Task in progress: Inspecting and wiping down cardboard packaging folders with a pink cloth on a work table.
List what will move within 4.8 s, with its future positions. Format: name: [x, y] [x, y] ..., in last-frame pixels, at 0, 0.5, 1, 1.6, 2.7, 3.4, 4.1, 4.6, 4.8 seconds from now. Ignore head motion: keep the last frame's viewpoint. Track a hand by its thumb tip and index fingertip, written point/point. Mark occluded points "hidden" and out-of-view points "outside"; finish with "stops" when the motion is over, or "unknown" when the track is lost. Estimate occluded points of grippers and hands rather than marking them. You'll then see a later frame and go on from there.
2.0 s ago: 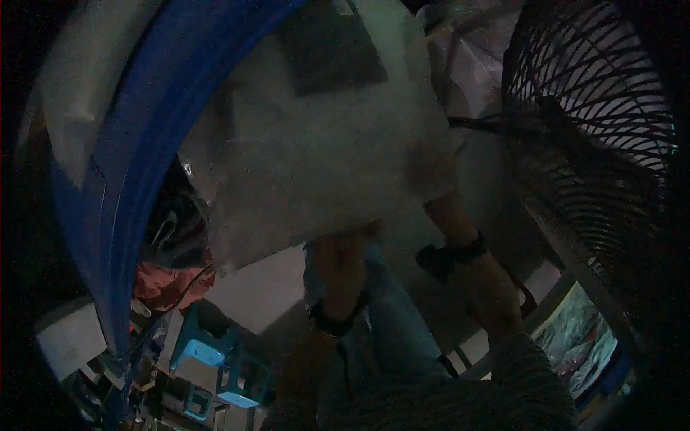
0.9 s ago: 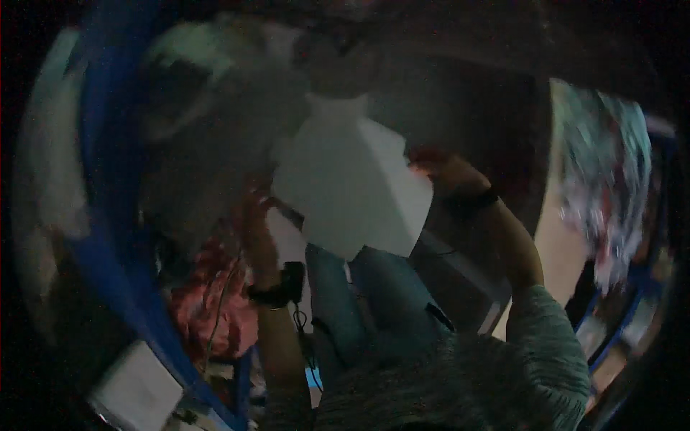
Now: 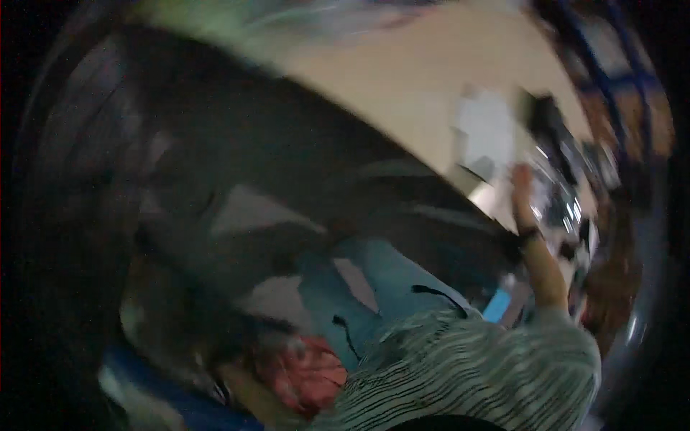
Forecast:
translucent plastic bag: [172, 318] [188, 309] [184, 303] [182, 310] [179, 312] [178, 319] [187, 320] stops
black and white cardboard folder with glasses print: [485, 131] [237, 288] stops
left hand: [211, 309]/[204, 303] [199, 329]/[192, 318] [193, 320]/[186, 320] [181, 327]/[178, 333] [185, 320]/[183, 319] [192, 327]/[189, 323] [180, 329]/[177, 331] [179, 332]/[174, 333] [195, 335]/[189, 336]
right hand: [513, 168]/[511, 162] [246, 279]/[229, 280] [189, 286]/[172, 285] [171, 280]/[160, 274] [154, 262]/[158, 276] [195, 259]/[187, 254] [165, 306]/[172, 306] [175, 299]/[174, 294] [181, 283]/[183, 279]

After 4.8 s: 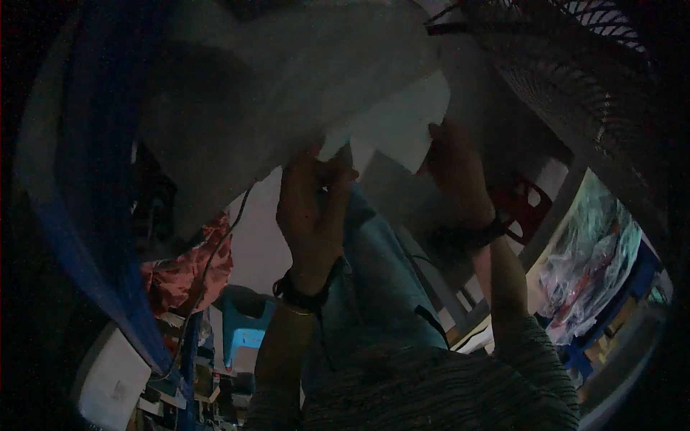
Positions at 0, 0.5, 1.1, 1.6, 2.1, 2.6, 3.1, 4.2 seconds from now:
translucent plastic bag: [270, 86] [107, 34] stops
black and white cardboard folder with glasses print: [377, 113] [442, 289] [484, 380] [455, 331] [515, 338] [520, 313] [520, 313] hidden
left hand: [345, 175]/[315, 142] [301, 217]/[302, 194] [409, 339]/[413, 335] [450, 322]/[445, 322] [464, 265]/[504, 237] [349, 201]/[355, 159] [156, 144]/[165, 134] [142, 125]/[147, 122]
right hand: [425, 136]/[419, 128] [471, 253]/[467, 247] [489, 331]/[494, 320] [463, 329]/[471, 326] [446, 288]/[443, 283] [461, 275]/[449, 256] [313, 76]/[298, 77] [172, 119]/[162, 108]

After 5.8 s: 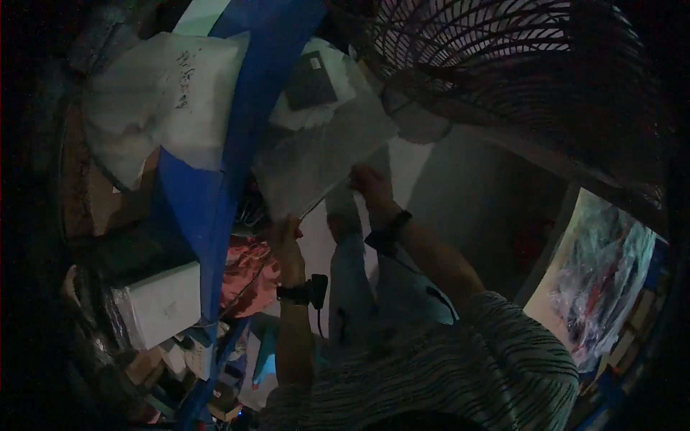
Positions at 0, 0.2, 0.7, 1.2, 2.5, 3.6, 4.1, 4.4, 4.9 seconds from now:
translucent plastic bag: [321, 129] [321, 130] [324, 129] [315, 120] [329, 96] [375, 105] [375, 105] hidden hidden
left hand: [293, 218]/[296, 227] [290, 220]/[293, 226] [293, 221]/[296, 226] [309, 215]/[307, 210] [344, 165]/[333, 152] [478, 276]/[480, 254] [484, 405]/[503, 391] [470, 363]/[488, 360] [526, 349]/[530, 337]
right hand: [363, 165]/[354, 174] [365, 164]/[358, 165] [393, 137]/[394, 127] [343, 132]/[334, 124] [365, 77]/[362, 67] [509, 347]/[516, 321] [494, 357]/[497, 335] [489, 366]/[490, 370] [477, 392]/[478, 388]

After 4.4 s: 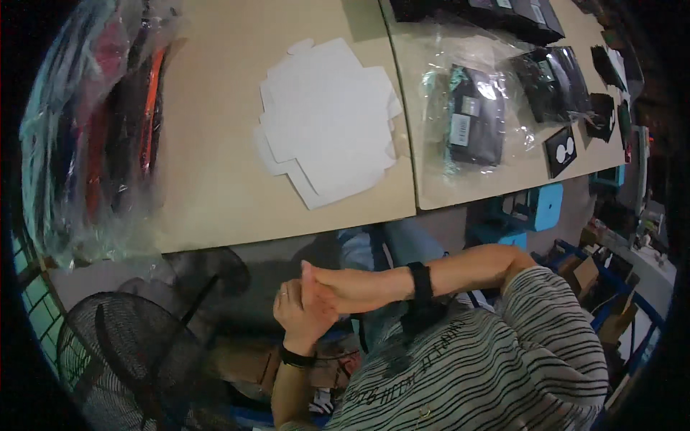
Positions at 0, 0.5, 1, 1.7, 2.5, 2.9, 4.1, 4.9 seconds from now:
black and white cardboard folder with glasses print: [318, 131] [318, 131] [318, 131] [376, 226] [363, 203] [366, 204] [568, 212] [560, 94]
black and white cardboard folder with glasses print: [329, 119] [329, 119] [329, 119] hidden hidden hidden [384, 191] [345, 182]
left hand: [326, 293]/[305, 264] [243, 179]/[235, 157] [243, 172]/[245, 150] [266, 225]/[275, 168] [270, 221]/[275, 182] [274, 221]/[287, 181] [302, 197]/[309, 184] [253, 218]/[238, 223]
right hand: [306, 272]/[296, 307] [409, 164]/[411, 137] [402, 170]/[404, 152] [449, 250]/[435, 244] [443, 248]/[439, 227] [440, 239]/[433, 247] [573, 264]/[572, 252] [559, 164]/[553, 138]

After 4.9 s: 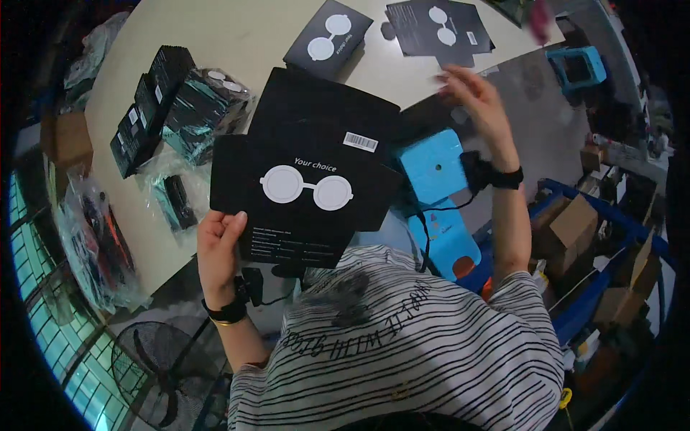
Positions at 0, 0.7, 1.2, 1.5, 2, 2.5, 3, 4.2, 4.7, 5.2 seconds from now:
black and white cardboard folder with glasses print: [305, 178] [206, 173] [229, 148] [226, 146] [226, 137] [264, 189] [300, 188] [302, 187] [293, 173] [292, 182]
left hand: [242, 216]/[234, 223] [269, 265]/[260, 240] [291, 236]/[284, 217] [288, 245]/[280, 227] [274, 225]/[269, 204] [151, 231]/[169, 196] [197, 223]/[194, 200] [229, 241]/[228, 237] [232, 234]/[231, 233] [237, 229]/[226, 205]
right hand: [452, 82]/[445, 66] [279, 250]/[265, 230] [309, 224]/[296, 213] [308, 231]/[295, 220] [304, 216]/[294, 213] [343, 129]/[314, 121] [384, 144]/[374, 147] [395, 100]/[373, 117] [386, 125]/[374, 124] [374, 135]/[365, 133]

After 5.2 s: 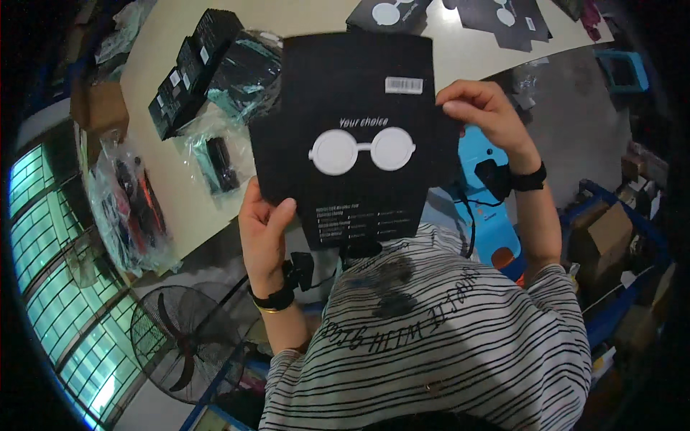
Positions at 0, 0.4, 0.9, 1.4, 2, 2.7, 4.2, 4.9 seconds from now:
black and white cardboard folder with glasses print: [359, 149] [351, 157] [311, 150] [241, 116] [222, 117] [221, 126] [451, 34] [461, 37]
pink cloth: [590, 19] [590, 19] [590, 19] [590, 19] [590, 19] [590, 19] [436, 22] [434, 22]
left hand: [292, 196]/[281, 169] [282, 195]/[277, 170] [260, 186]/[270, 178] [202, 168]/[204, 150] [179, 162]/[188, 149] [227, 183]/[201, 183] [432, 28]/[427, 31] [442, 37]/[437, 43]
right hand: [449, 108]/[437, 105] [435, 111]/[424, 111] [411, 93]/[404, 75] [571, 116]/[569, 109] [571, 282]/[564, 278] [621, 50]/[624, 45] [455, 46]/[436, 28] [464, 45]/[446, 30]

